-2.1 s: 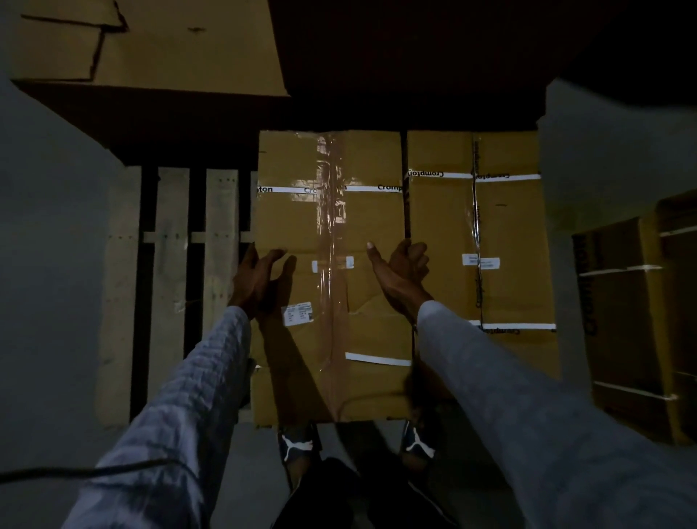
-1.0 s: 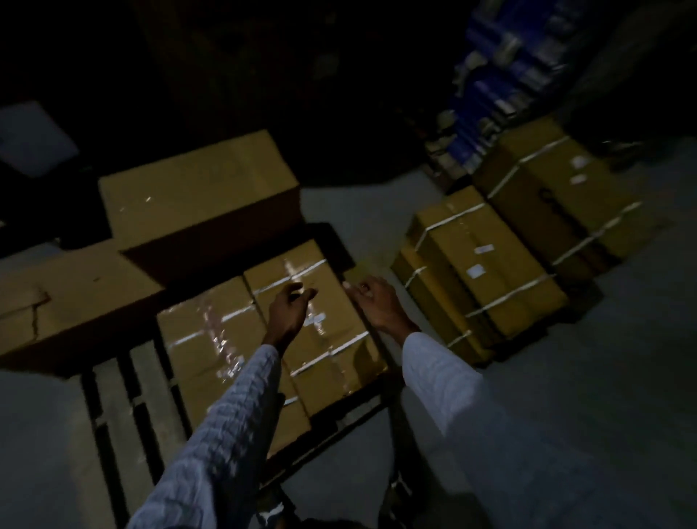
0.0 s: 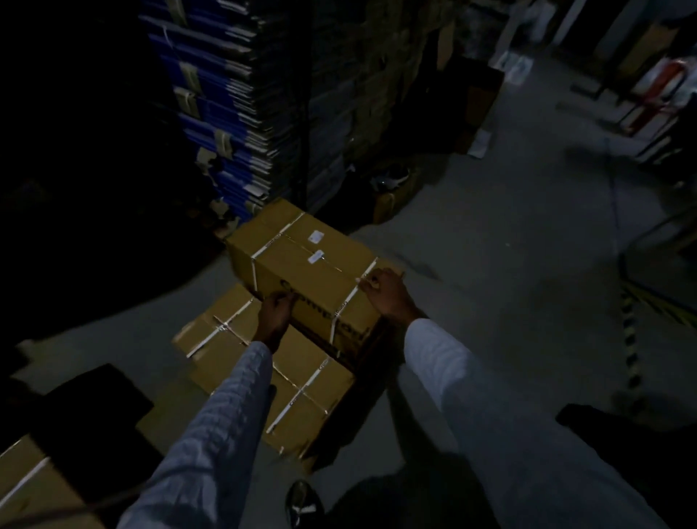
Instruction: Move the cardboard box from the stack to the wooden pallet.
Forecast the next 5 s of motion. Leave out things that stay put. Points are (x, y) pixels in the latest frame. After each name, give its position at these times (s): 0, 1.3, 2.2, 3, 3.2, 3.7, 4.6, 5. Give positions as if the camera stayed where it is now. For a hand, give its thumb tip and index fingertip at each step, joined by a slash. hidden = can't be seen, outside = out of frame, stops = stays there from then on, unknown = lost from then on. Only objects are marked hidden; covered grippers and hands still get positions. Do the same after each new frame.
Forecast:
strapped Crompton cardboard box: (310, 267) (315, 261) outside hidden hidden outside outside outside
left hand: (295, 296)/(298, 299) (278, 272)/(261, 276) outside unknown
right hand: (357, 282)/(367, 289) (314, 235)/(313, 223) outside outside outside outside outside outside

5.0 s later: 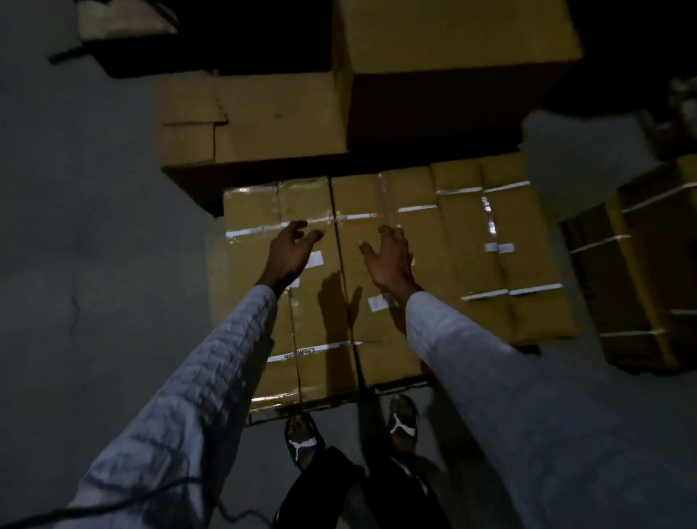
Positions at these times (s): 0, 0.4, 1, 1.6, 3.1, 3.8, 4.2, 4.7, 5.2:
strapped Crompton cardboard box: (664, 262) (664, 262) (664, 262) (664, 262) outside (563, 223) (540, 234) (543, 230) (543, 241)
left hand: (321, 232)/(310, 228) (685, 213)/(632, 199) outside outside outside (570, 183)/(534, 189) (533, 195)/(504, 205) (528, 195)/(499, 203) (627, 163)/(583, 157)
right hand: (361, 240)/(379, 230) outside outside outside outside (651, 171)/(643, 162) (599, 191)/(597, 182) (593, 190)/(592, 182) outside/(687, 166)

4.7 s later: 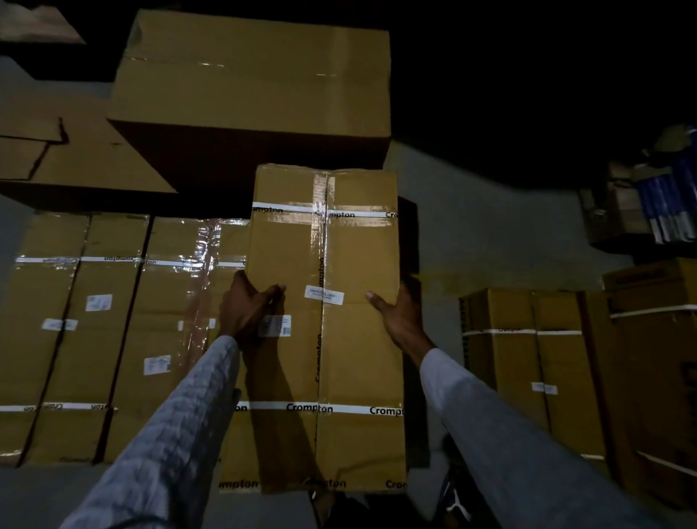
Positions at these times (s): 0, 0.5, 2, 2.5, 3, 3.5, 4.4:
strapped Crompton cardboard box: (321, 325) (317, 304) stops
strapped Crompton cardboard box: (659, 376) (659, 376) (659, 376) (670, 370) outside outside outside
left hand: (284, 285)/(256, 287) (352, 277)/(320, 257) outside outside/(670, 355) outside unknown
right hand: (369, 292)/(389, 280) (436, 299)/(453, 290) outside outside outside outside unknown

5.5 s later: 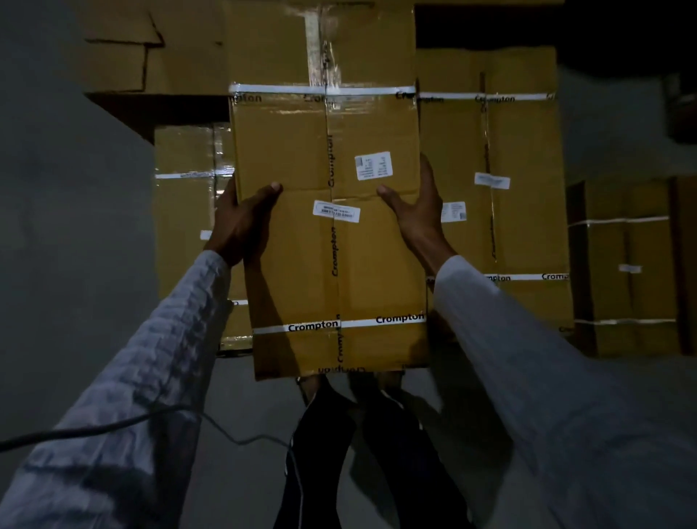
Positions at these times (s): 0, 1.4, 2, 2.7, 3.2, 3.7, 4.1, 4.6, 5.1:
strapped Crompton cardboard box: (332, 202) (350, 199) (372, 190) stops
left hand: (279, 185)/(267, 177) (309, 178)/(293, 172) (364, 140)/(305, 111) outside outside outside outside (636, 250)/(593, 244) (620, 258)/(589, 252)
right hand: (381, 186)/(419, 156) (386, 184)/(424, 167) (426, 166)/(482, 144) outside outside outside outside (668, 258)/(680, 253) (662, 253)/(678, 247)

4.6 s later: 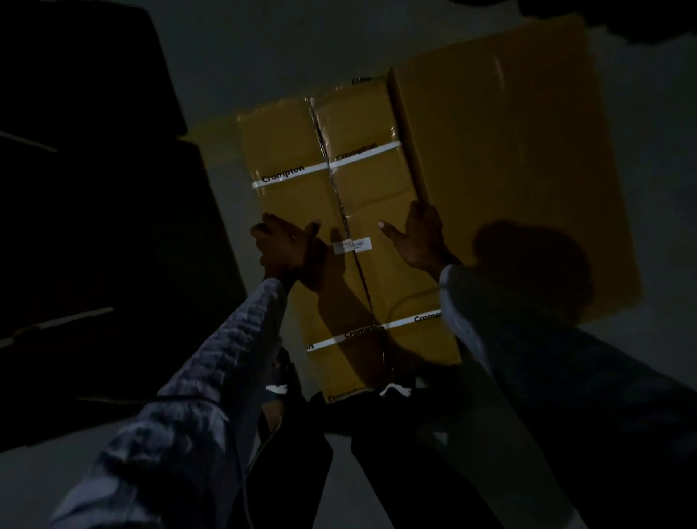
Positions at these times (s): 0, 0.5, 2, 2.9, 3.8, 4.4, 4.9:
strapped Crompton cardboard box: (351, 242) (334, 245) hidden hidden outside outside hidden
left hand: (319, 220)/(268, 221) (291, 242)/(256, 239) unknown
right hand: (378, 220)/(419, 201) (364, 214)/(409, 191) unknown

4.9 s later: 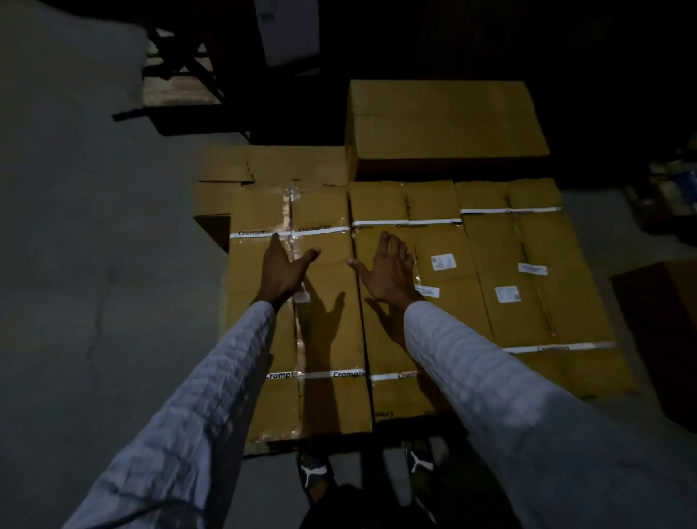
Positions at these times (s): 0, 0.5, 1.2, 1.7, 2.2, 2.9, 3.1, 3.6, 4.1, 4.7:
plain taped cardboard box: (662, 333) (662, 333) (662, 333) (662, 333) (662, 333) (674, 343) (671, 343) outside outside (646, 252)
left hand: (318, 248)/(273, 235) (658, 268)/(584, 242) outside outside outside outside/(692, 320) outside/(681, 321) outside outside outside
right hand: (349, 256)/(386, 232) (691, 295)/outside outside outside outside outside outside outside outside outside

